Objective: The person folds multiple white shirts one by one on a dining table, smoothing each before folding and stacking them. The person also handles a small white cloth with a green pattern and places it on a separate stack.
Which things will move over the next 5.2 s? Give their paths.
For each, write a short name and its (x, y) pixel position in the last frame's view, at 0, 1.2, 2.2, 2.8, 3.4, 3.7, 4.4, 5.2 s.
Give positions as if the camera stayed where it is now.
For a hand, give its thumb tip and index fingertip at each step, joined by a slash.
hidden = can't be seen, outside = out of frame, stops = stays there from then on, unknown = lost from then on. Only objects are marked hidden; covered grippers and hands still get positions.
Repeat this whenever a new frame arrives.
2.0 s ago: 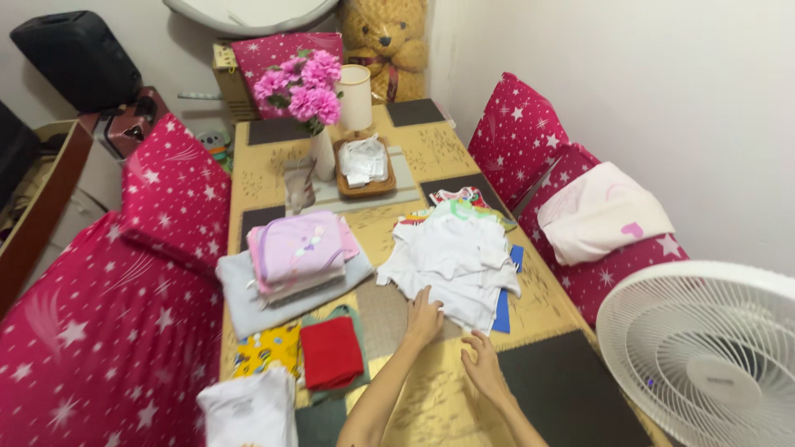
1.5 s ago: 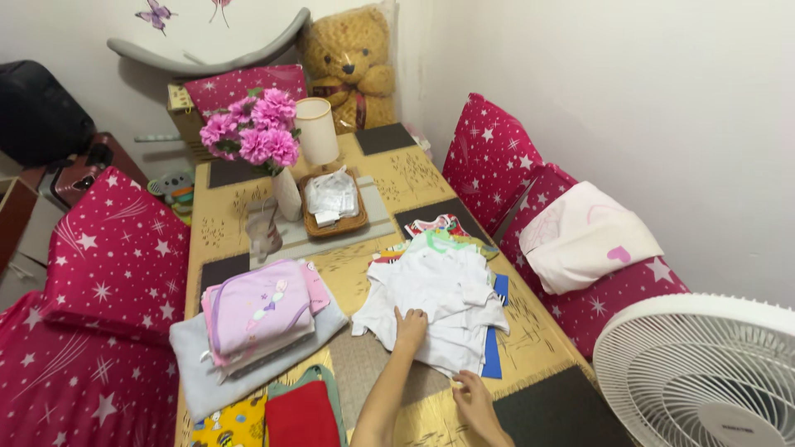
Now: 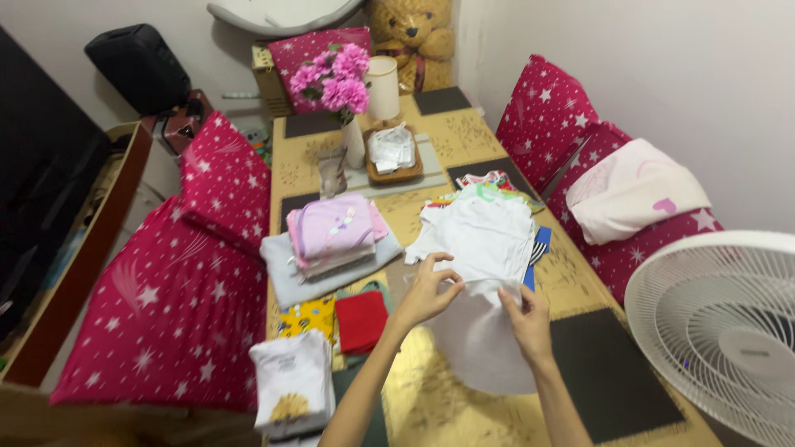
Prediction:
white sleeveless shirt: (479, 335) (446, 392) (431, 437) (433, 438) (428, 440) outside (433, 430) (428, 393)
left hand: (461, 288)/(458, 281) (348, 384)/(353, 374) outside outside outside outside (433, 418)/(425, 389) (361, 360)/(353, 352)
right hand: (500, 292)/(498, 288) (549, 356)/(542, 343) outside outside outside/(468, 428) outside/(450, 432) (455, 397)/(460, 366) (481, 325)/(481, 322)

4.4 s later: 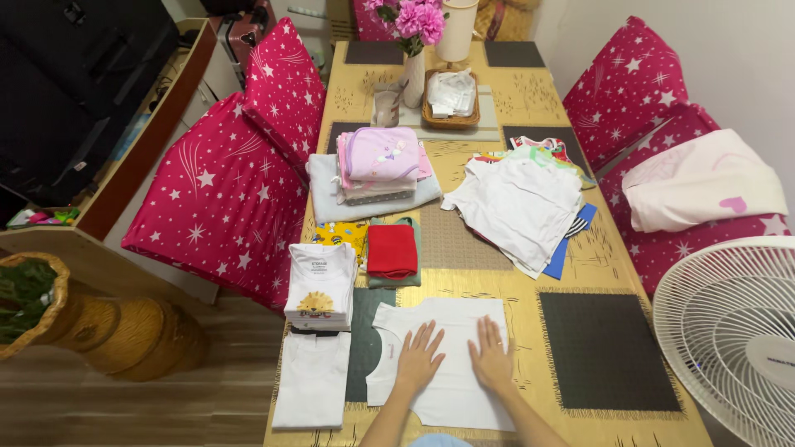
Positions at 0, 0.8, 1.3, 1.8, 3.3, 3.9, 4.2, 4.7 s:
white sleeveless shirt: (445, 360) (448, 327) (455, 324) (452, 344) (453, 338) (450, 342) (452, 340) (474, 373)
left hand: (444, 353)/(442, 327) (389, 287)/(383, 279) (378, 353)/(383, 347) (383, 369)/(378, 366) (427, 400)/(432, 371) (422, 402)/(428, 374) (387, 383)/(391, 369) (387, 324)/(388, 321)
right hand: (468, 340)/(479, 315) (509, 283)/(509, 280) (534, 363)/(531, 358) (520, 376)/(517, 370) (486, 392)/(501, 366) (478, 392)/(486, 363) (502, 387)/(500, 373) (556, 340)/(555, 326)

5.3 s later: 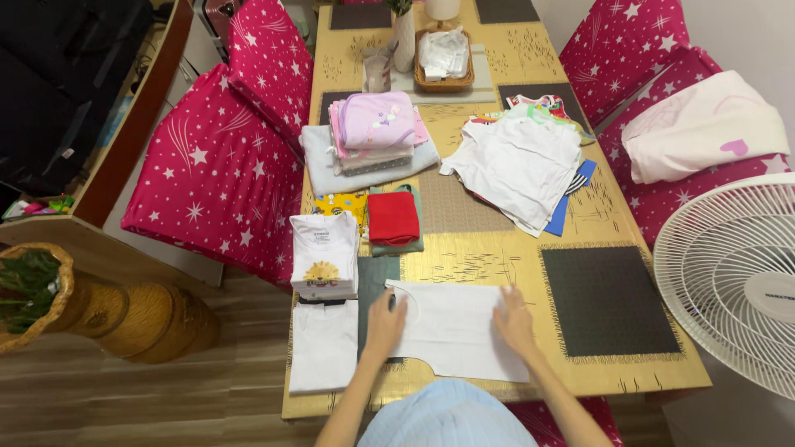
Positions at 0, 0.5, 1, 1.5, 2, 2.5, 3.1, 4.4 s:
white sleeveless shirt: (453, 329) (456, 334) (458, 327) (457, 258) (453, 304) (452, 306) (456, 309) (458, 316)
left hand: (402, 314)/(402, 297) (399, 290)/(398, 270) (393, 289)/(394, 282) (380, 287)/(383, 279) (404, 344)/(412, 325) (440, 346)/(441, 322) (392, 283)/(393, 279) (449, 327)/(445, 300)
right hand: (493, 309)/(502, 284) (505, 298)/(503, 271) (513, 288)/(511, 284) (534, 279)/(535, 274) (495, 350)/(494, 328) (490, 340)/(490, 318) (505, 273)/(503, 267) (481, 309)/(489, 285)

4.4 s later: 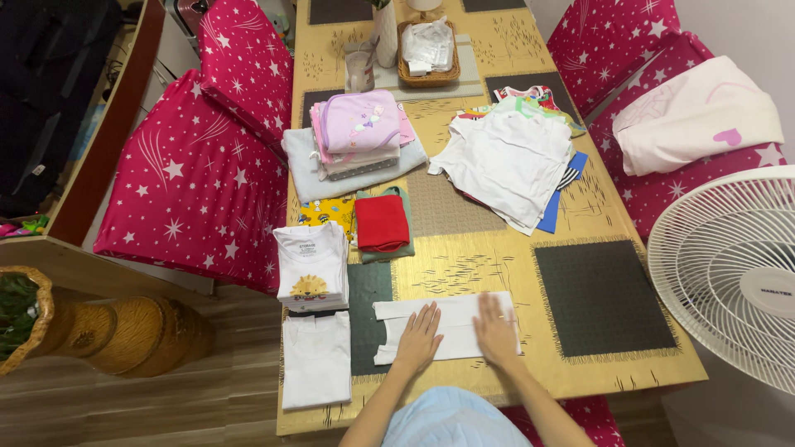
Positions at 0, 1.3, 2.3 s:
left hand: (440, 337)/(436, 310) (389, 317)/(377, 297) (416, 307)/(419, 311)
right hand: (472, 318)/(480, 293) (493, 312)/(516, 295) (437, 308)/(441, 300)

